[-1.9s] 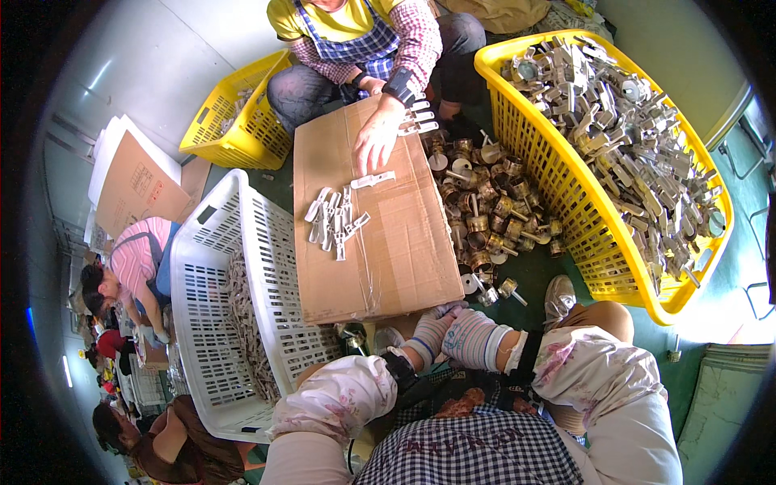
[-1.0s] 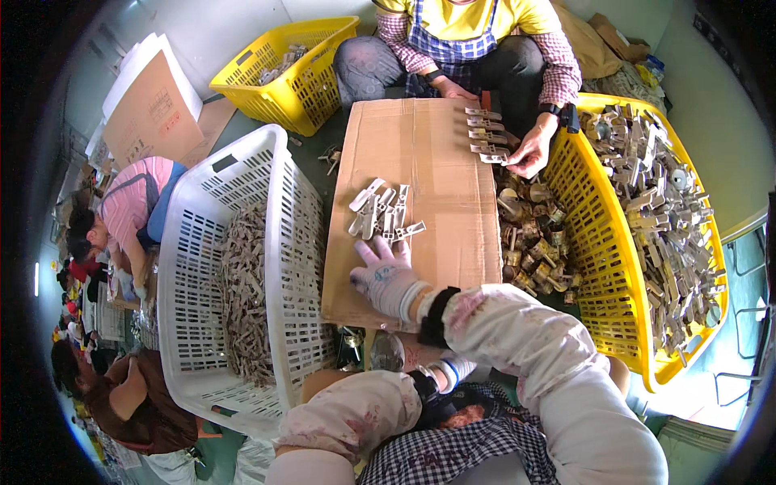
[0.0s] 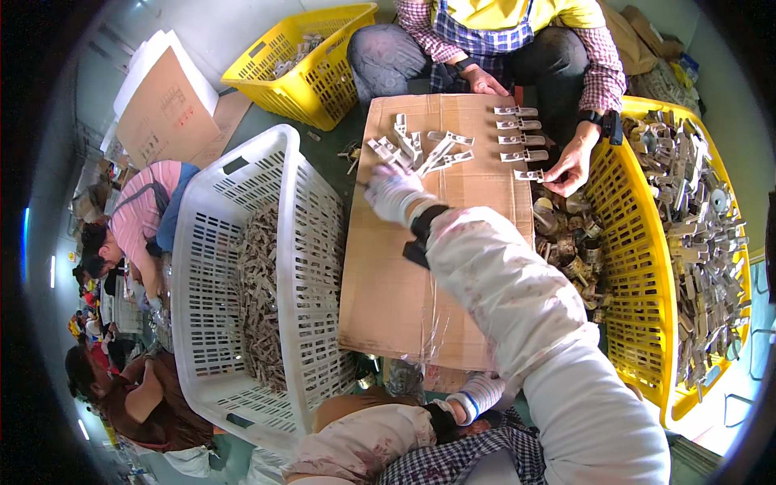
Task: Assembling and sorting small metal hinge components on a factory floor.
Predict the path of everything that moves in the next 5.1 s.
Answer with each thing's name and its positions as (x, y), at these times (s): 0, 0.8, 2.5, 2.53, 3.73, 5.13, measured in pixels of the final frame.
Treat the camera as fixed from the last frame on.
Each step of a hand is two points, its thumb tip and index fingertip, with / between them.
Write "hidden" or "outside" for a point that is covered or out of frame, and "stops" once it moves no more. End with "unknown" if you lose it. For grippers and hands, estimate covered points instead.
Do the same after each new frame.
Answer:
small pile of silver hinge plates: (415, 148) (420, 124) (423, 137) stops
small thin cutter: hidden hidden (425, 324) (410, 326) (443, 316) (464, 390)
left hand: (490, 383)/(494, 376) (511, 380)/(512, 372) (482, 318)/(490, 308) (476, 311)/(485, 302) (483, 318)/(496, 311) (493, 337)/(503, 330)
right hand: (358, 195)/(363, 187) (429, 169)/(431, 160) (449, 341)/(439, 310) (449, 340)/(438, 309) (459, 336)/(447, 305) (487, 407)/(472, 380)

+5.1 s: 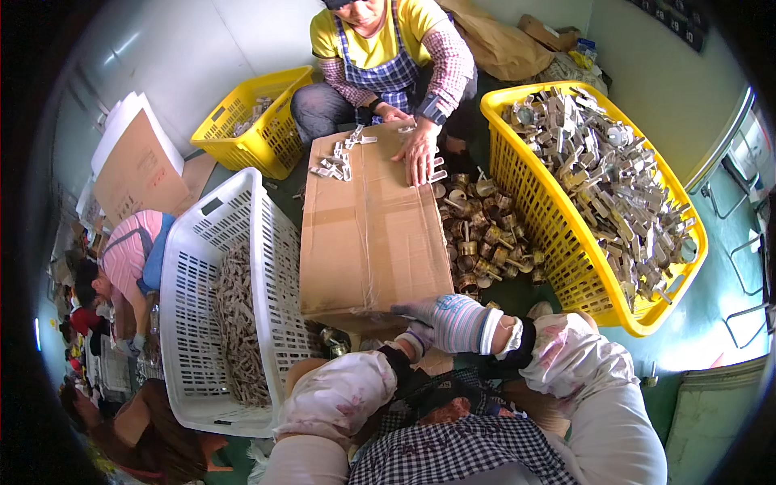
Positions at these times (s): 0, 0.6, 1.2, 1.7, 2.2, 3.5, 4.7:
small thin cutter: (390, 315) hidden hidden (444, 322) (445, 321) (448, 326) (450, 326)
right hand: (415, 327)/(395, 306) (448, 318)/(438, 304) (457, 322)/(449, 310) (456, 325)/(449, 313) (458, 325)/(451, 312) (458, 327)/(454, 320) (457, 328)/(451, 319)

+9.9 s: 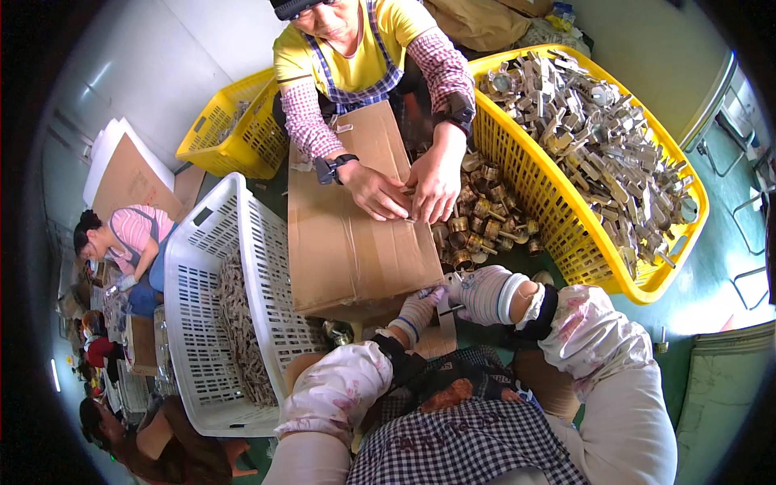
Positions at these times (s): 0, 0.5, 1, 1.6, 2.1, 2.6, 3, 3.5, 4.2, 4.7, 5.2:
roll of clear tape: (445, 303) (446, 312) (446, 318) (438, 364) (445, 356) (440, 336) (441, 335) (437, 340) (390, 302) (374, 267) (370, 261)
small thin cutter: (451, 310) (467, 307) (484, 306) (502, 278) (477, 282) (437, 302) (434, 303) (435, 302) (451, 312) (446, 318) (451, 313)
left hand: (436, 290)/(439, 286) (436, 288)/(440, 286) (432, 288)/(436, 290) (398, 340)/(432, 335) (441, 339)/(442, 326) (433, 316)/(434, 311) (434, 314)/(436, 310) (436, 327)/(434, 317) (383, 282)/(390, 269) (353, 239)/(365, 228) (355, 236)/(364, 229)
right hand: (462, 312)/(456, 298) (476, 312)/(475, 299) (492, 310)/(486, 294) (502, 289)/(494, 273) (480, 285)/(473, 273) (451, 306)/(458, 301) (452, 304)/(452, 299) (451, 304)/(448, 296) (454, 320)/(464, 315) (450, 324)/(458, 319) (444, 324)/(455, 311)

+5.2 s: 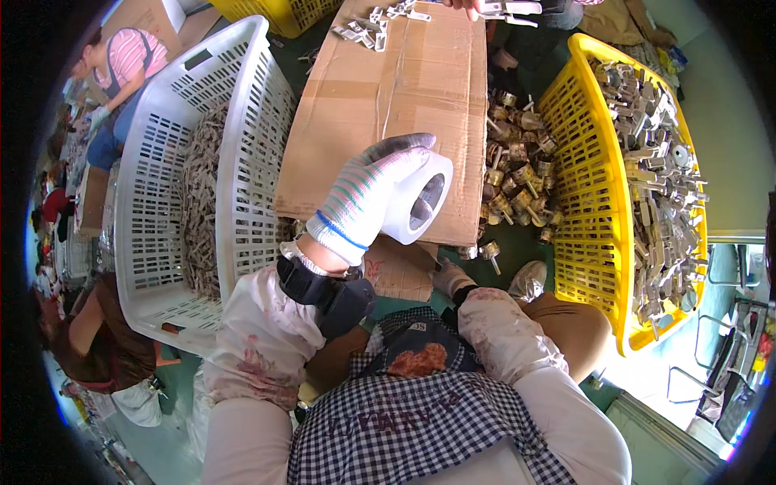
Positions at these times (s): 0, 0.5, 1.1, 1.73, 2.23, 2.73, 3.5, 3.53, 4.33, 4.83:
roll of clear tape: (418, 198) (404, 194) (432, 155) (449, 164) (440, 185) (453, 169) (496, 169) (496, 169) (492, 177) (486, 172)
handful of silver hinge plates: hidden hidden hidden hidden hidden hidden hidden hidden (252, 234) (178, 193)
left hand: (414, 158)/(426, 151) (401, 152)/(411, 138) (427, 135)/(396, 109) (452, 140)/(411, 109) (432, 136)/(433, 133) (366, 129)/(381, 112) (237, 185)/(210, 180) (244, 184)/(216, 175) (273, 242)/(255, 228) (202, 200)/(187, 185)
right hand: (423, 271)/(436, 260) (433, 278)/(441, 265) (444, 199)/(467, 124) (451, 163)/(451, 125) (448, 160)/(446, 145) (495, 137)/(461, 136) (519, 138)/(507, 136) (514, 135)/(502, 137) (523, 146)/(513, 139) (529, 140)/(518, 141)

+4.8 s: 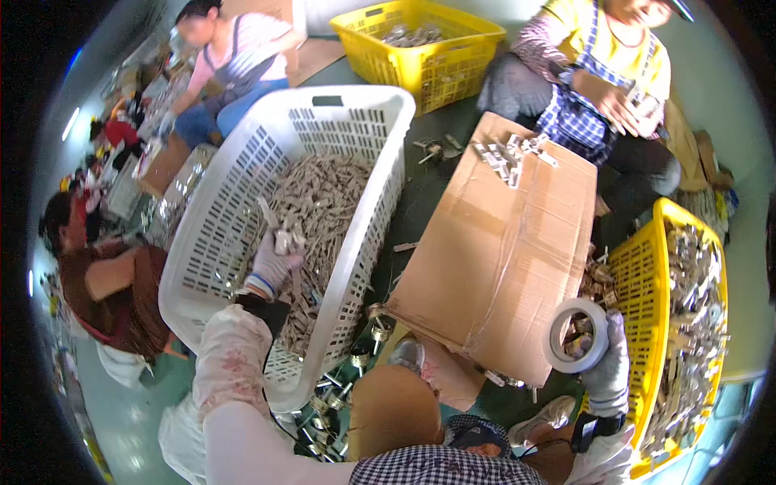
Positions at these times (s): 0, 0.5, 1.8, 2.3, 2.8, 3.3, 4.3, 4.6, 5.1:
roll of clear tape: (576, 336) (590, 338) (576, 341) (578, 329) (583, 342) (571, 345) (590, 312) (581, 299) (575, 294)
handful of silver hinge plates: (283, 235) (493, 167) (502, 194) stops
handful of silver hinge plates: hidden hidden hidden hidden (361, 328) (271, 277) (503, 197) (515, 217) (504, 221)
left hand: (303, 253)/(291, 229) (481, 194)/(479, 161) (307, 208)/(278, 194) (311, 320)/(278, 305) (333, 346)/(333, 341) (278, 276)/(279, 276) (515, 210)/(506, 179) (521, 217)/(520, 180) (544, 262)/(554, 243)
right hand: (615, 319)/(606, 316) (617, 328)/(608, 319) (613, 325)/(603, 317) (609, 315)/(600, 301) (603, 319)/(597, 311) (606, 330)/(598, 323) (617, 294)/(611, 285) (608, 278)/(600, 270) (600, 270)/(592, 264)

